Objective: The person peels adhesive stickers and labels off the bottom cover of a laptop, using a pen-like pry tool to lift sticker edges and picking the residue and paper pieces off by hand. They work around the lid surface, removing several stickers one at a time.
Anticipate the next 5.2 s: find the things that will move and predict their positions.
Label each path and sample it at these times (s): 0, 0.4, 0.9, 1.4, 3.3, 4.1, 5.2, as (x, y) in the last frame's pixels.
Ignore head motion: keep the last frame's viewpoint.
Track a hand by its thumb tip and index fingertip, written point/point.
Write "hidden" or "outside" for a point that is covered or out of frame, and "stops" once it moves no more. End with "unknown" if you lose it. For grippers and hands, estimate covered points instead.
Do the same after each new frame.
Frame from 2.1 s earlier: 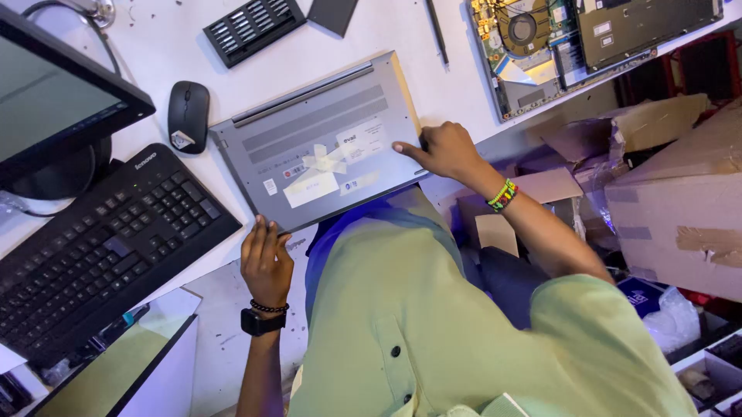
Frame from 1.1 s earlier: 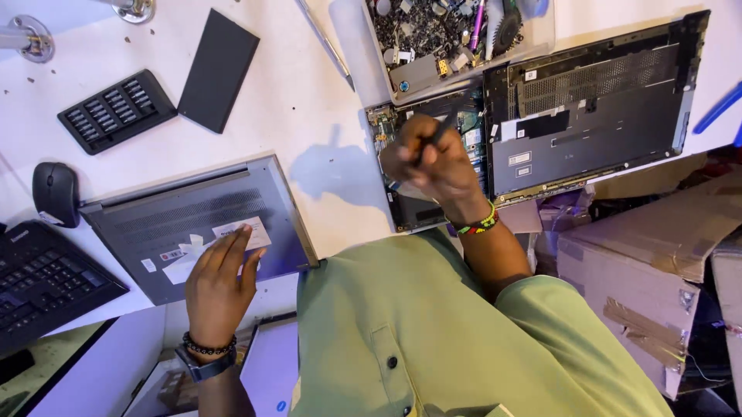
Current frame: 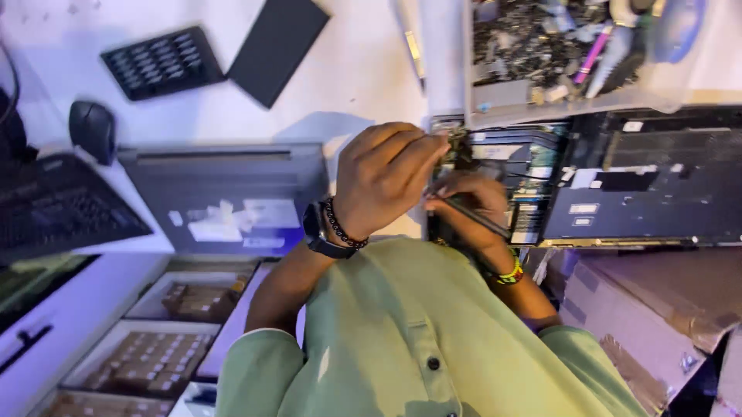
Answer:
grey laptop with stickers: (226, 199) (229, 157) (214, 187) (226, 196) stops
black pen-like screwdriver: (470, 213) (305, 235) (234, 240) (225, 247) (247, 218) (231, 227) (226, 219)
masking tape strip: (213, 222) (213, 222) (223, 212) (233, 202) (209, 200) (186, 185) (184, 188)
left hand: (441, 151)/(445, 142) (179, 189)/(138, 169) (219, 213)/(209, 202) (217, 211)/(220, 201) (198, 221)/(196, 219) (168, 211)/(137, 185) (191, 228)/(184, 222)
right hand: (419, 206)/(436, 193) (295, 241)/(296, 200) (224, 227)/(226, 204) (229, 228)/(235, 227) (237, 207)/(244, 203) (232, 208)/(230, 210) (240, 214)/(227, 215)

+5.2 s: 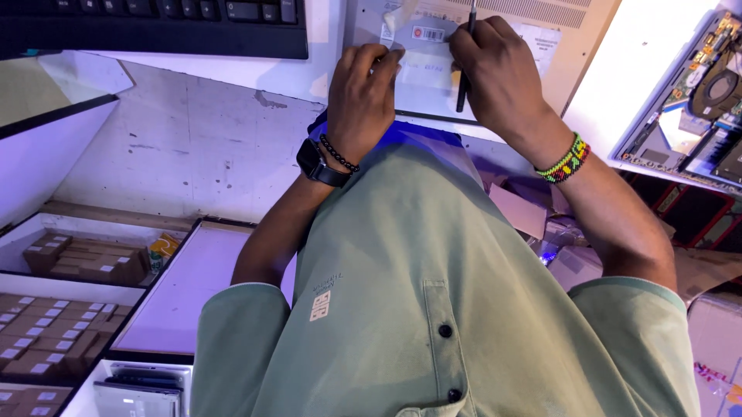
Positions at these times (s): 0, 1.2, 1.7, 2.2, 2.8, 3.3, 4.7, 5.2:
black pen-like screwdriver: (467, 60) (528, 52) (531, 52) (530, 49) (535, 54) (591, 78) (551, 106) (558, 104)
masking tape strip: hidden (481, 37) (481, 37) (490, 38) (536, 30) (581, 52) (525, 43) (525, 43)
masking tape strip holding screws: hidden (472, 57) (472, 57) (464, 55) (482, 48) (457, 43) stops
left hand: (389, 66)/(399, 49) (402, 35)/(404, 43) (421, 34)/(435, 35) (438, 21)/(446, 51) (500, 60)/outside (447, 94)/(468, 28) (452, 106)/(453, 53) (460, 88)/(455, 57)
right hand: (473, 64)/(466, 57) (492, 47)/(525, 49) (500, 44)/(520, 42) (489, 57)/(526, 46) (509, 28)/(523, 31) (568, 32)/(592, 63) (551, 80)/(529, 66) (554, 78)/(535, 81)

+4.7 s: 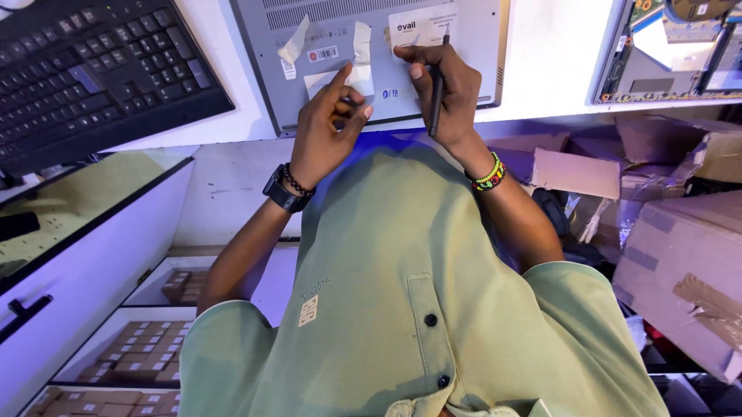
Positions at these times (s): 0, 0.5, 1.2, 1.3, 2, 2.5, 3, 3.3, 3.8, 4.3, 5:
black pen-like screwdriver: (438, 88) (439, 85) (437, 82) (437, 82) (427, 65) (427, 71) (424, 74) (413, 86) (399, 83) (382, 85) (361, 103)
masking tape strip holding screws: (362, 51) (362, 51) (362, 51) (362, 51) (361, 36) (365, 39) (362, 72) (358, 76) stops
left hand: (367, 110)/(349, 64) (365, 94)/(357, 65) (369, 81)/(350, 41) (373, 82)/(350, 42) (363, 38)/(360, 42) (363, 43)/(358, 38) (363, 71)/(365, 68) (351, 100)/(359, 92) (347, 99)/(355, 91) (355, 113)/(353, 100) (352, 119)/(353, 96)
right hand: (416, 67)/(406, 55) (416, 65)/(413, 69) (410, 66)/(414, 65) (408, 63)/(413, 64) (396, 49)/(402, 53) (396, 51)/(400, 53) (390, 57)/(401, 58) (381, 68)/(385, 65) (365, 71)/(377, 70) (368, 73)/(355, 75) (341, 76)/(350, 85)

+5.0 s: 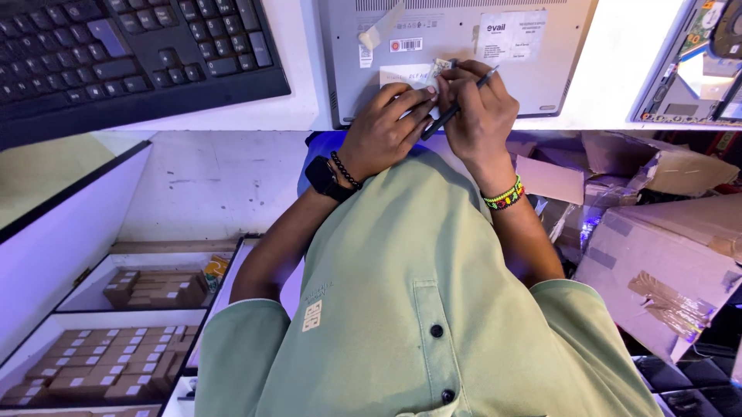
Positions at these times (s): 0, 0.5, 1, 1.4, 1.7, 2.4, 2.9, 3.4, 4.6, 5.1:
black pen-like screwdriver: (459, 104) (470, 104) (533, 92) (555, 96) (560, 95) (583, 93) (582, 92) (564, 71) (458, 105) (614, 54)
left hand: (431, 119)/(436, 95) (433, 121)/(439, 96) (434, 120)/(437, 101) (445, 112)/(450, 98) (447, 86)/(449, 76) (533, 96)/(548, 85) (449, 94)/(444, 81) (425, 48)/(445, 38) (431, 56)/(444, 54) (480, 73)/(480, 70)
right hand: (444, 75)/(448, 84) (457, 78)/(462, 93) (506, 72)/(529, 81) (523, 76)/(550, 85) (539, 69)/(557, 85) (538, 93)/(569, 90) (591, 84)/(541, 73) (524, 70)/(534, 58) (469, 89)/(451, 82) (603, 58)/(547, 55)

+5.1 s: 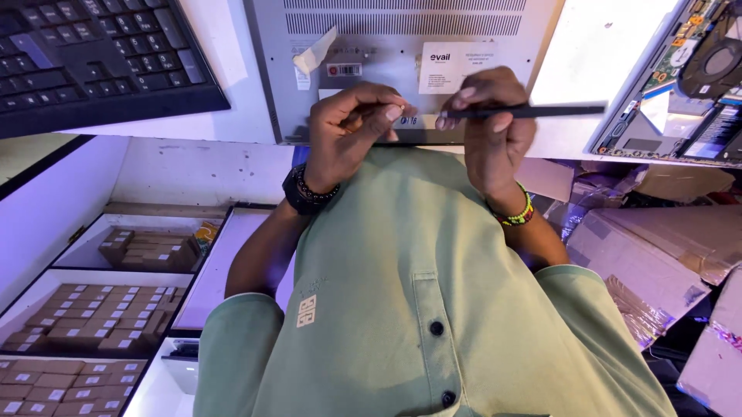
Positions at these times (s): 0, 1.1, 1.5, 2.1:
black pen-like screwdriver: (524, 112) (527, 112) (691, 16) outside
left hand: (396, 111)/(401, 105) (444, 118)/(440, 89) (488, 54)/(499, 18) (427, 7)/outside
right hand: (507, 119)/(465, 99) (474, 116)/(499, 107) (664, 11)/outside outside

